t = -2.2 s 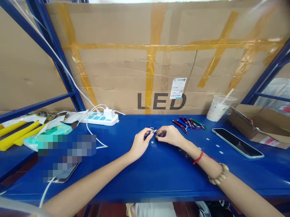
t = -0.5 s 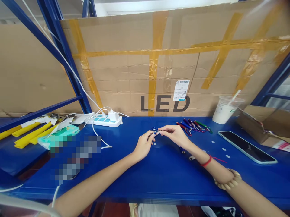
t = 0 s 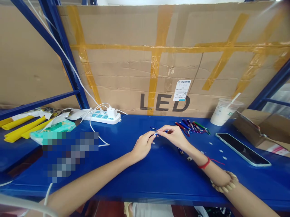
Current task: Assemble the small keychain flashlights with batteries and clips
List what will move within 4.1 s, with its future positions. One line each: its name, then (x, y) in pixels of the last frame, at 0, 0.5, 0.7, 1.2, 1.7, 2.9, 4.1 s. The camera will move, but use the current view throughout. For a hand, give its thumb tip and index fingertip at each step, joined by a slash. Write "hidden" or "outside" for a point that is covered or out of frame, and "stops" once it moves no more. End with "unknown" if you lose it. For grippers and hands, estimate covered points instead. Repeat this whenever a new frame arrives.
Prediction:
blue flashlight barrel: (152, 136) (151, 139) (152, 139) (149, 136) (153, 133) (154, 135) (146, 132)
left hand: (154, 135)/(158, 136) (154, 138)/(158, 136) (154, 138)/(158, 136) (155, 134)/(157, 134) (154, 134)/(155, 133) (155, 136)/(157, 140) (151, 130)/(151, 131)
right hand: (158, 131)/(157, 132) (156, 134)/(157, 136) (155, 135)/(157, 140) (156, 132)/(156, 133) (160, 128)/(159, 129) (159, 133)/(159, 134) (172, 117)/(172, 118)

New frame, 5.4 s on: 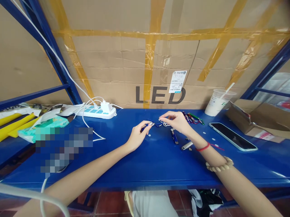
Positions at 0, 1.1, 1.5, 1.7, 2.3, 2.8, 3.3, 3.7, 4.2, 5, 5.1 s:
blue flashlight barrel: (145, 127) (149, 131) (148, 131) (148, 131) (147, 129) (148, 130) (147, 129) (145, 128) (148, 128) (152, 134) (152, 134)
silver button battery: (160, 119) (154, 129) (152, 129) (153, 128) hidden hidden hidden hidden hidden hidden hidden
silver button battery: hidden hidden hidden hidden hidden hidden hidden (171, 127) (161, 118) (156, 132) (156, 132)
left hand: (151, 125)/(152, 125) (153, 132)/(153, 134) (152, 131)/(154, 131) (153, 131)/(154, 130) (151, 128)/(150, 128) (153, 130)/(152, 129) (152, 128)/(151, 128) (149, 125)/(148, 127) (149, 126)/(152, 130) (154, 135)/(156, 136) (154, 134)/(155, 136)
right hand: (159, 119)/(160, 119) (154, 129)/(156, 130) (153, 130)/(154, 131) (154, 128)/(155, 130) (163, 123)/(165, 122) (168, 123)/(168, 123) (172, 123)/(175, 122) (173, 126)/(173, 125) (162, 118)/(163, 118) (155, 131)/(157, 131) (155, 131)/(157, 132)

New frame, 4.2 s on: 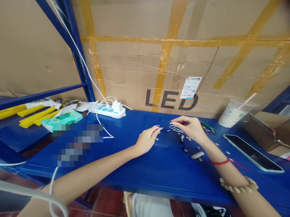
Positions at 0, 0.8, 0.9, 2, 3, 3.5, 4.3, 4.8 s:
blue flashlight barrel: (157, 131) (161, 138) (161, 138) (158, 134) (154, 132) (155, 133) (159, 132) (158, 132)
silver button battery: (171, 123) (165, 137) (165, 137) (163, 130) hidden hidden hidden hidden
left hand: (159, 129)/(161, 133) (163, 139)/(164, 141) (162, 138)/(164, 140) (163, 134)/(163, 134) (160, 130)/(160, 134) (161, 132)/(161, 135) (159, 134)/(164, 132) (158, 133)/(162, 133)
right hand: (173, 123)/(173, 123) (165, 135)/(166, 136) (164, 135)/(165, 136) (165, 129)/(160, 129) (164, 132)/(159, 130) (165, 133)/(159, 132) (164, 130)/(163, 131) (163, 130)/(162, 131)

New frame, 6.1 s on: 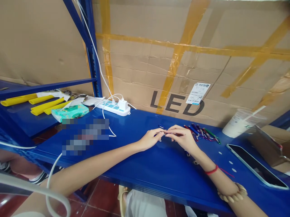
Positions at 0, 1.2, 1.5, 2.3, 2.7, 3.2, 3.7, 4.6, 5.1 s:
blue flashlight barrel: (160, 133) (161, 135) (159, 133) (158, 132) (157, 131) (156, 129) (155, 129) (170, 161) (172, 154)
left hand: (164, 133)/(167, 135) (165, 135)/(166, 136) (165, 132)/(165, 134) (166, 130)/(164, 133) (165, 128)/(163, 132) (163, 127)/(162, 131) (158, 124)/(157, 127) (172, 155)/(169, 147) (169, 151)/(166, 148)
right hand: (167, 134)/(164, 133) (167, 131)/(166, 133) (182, 123)/(181, 124) (180, 131)/(185, 134) (183, 136)/(182, 135) (175, 134)/(174, 132) (176, 134)/(175, 132) (177, 132)/(177, 130) (169, 138)/(167, 137)

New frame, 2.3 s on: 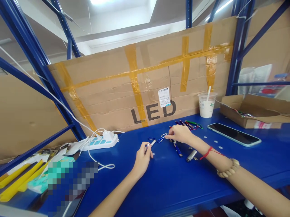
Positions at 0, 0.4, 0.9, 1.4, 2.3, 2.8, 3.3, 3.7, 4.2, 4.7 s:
blue flashlight barrel: (146, 148) (145, 148) (144, 147) (142, 147) (167, 172) (167, 165) (155, 157) (144, 169) (144, 169) (149, 162)
left hand: (151, 144)/(151, 147) (149, 143)/(150, 146) (148, 142)/(149, 146) (142, 141)/(143, 144) (164, 166)/(161, 158) (161, 164)/(160, 161) (153, 148)/(152, 149) (143, 141)/(146, 143) (127, 137)/(129, 138) (138, 144)/(139, 154)
right hand: (166, 136)/(171, 137) (170, 140)/(170, 139) (164, 141)/(163, 139) (165, 141)/(164, 138) (164, 138)/(164, 136) (159, 148)/(159, 147) (155, 160)/(155, 156) (151, 156)/(149, 153) (151, 155)/(148, 151) (146, 164)/(147, 161)

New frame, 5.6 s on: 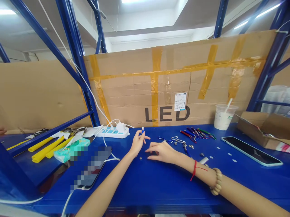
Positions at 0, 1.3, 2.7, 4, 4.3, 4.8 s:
blue flashlight barrel: (141, 132) (144, 140) (156, 145) (157, 149) (158, 148) (156, 145)
left hand: (145, 131)/(145, 133) (150, 136)/(144, 143) (149, 146)/(151, 149) (150, 137)/(145, 145) stops
right hand: (149, 157)/(146, 153) (154, 155)/(154, 153) (151, 145)/(148, 145) (154, 150)/(153, 149) (154, 151)/(155, 149) (154, 148)/(154, 146)

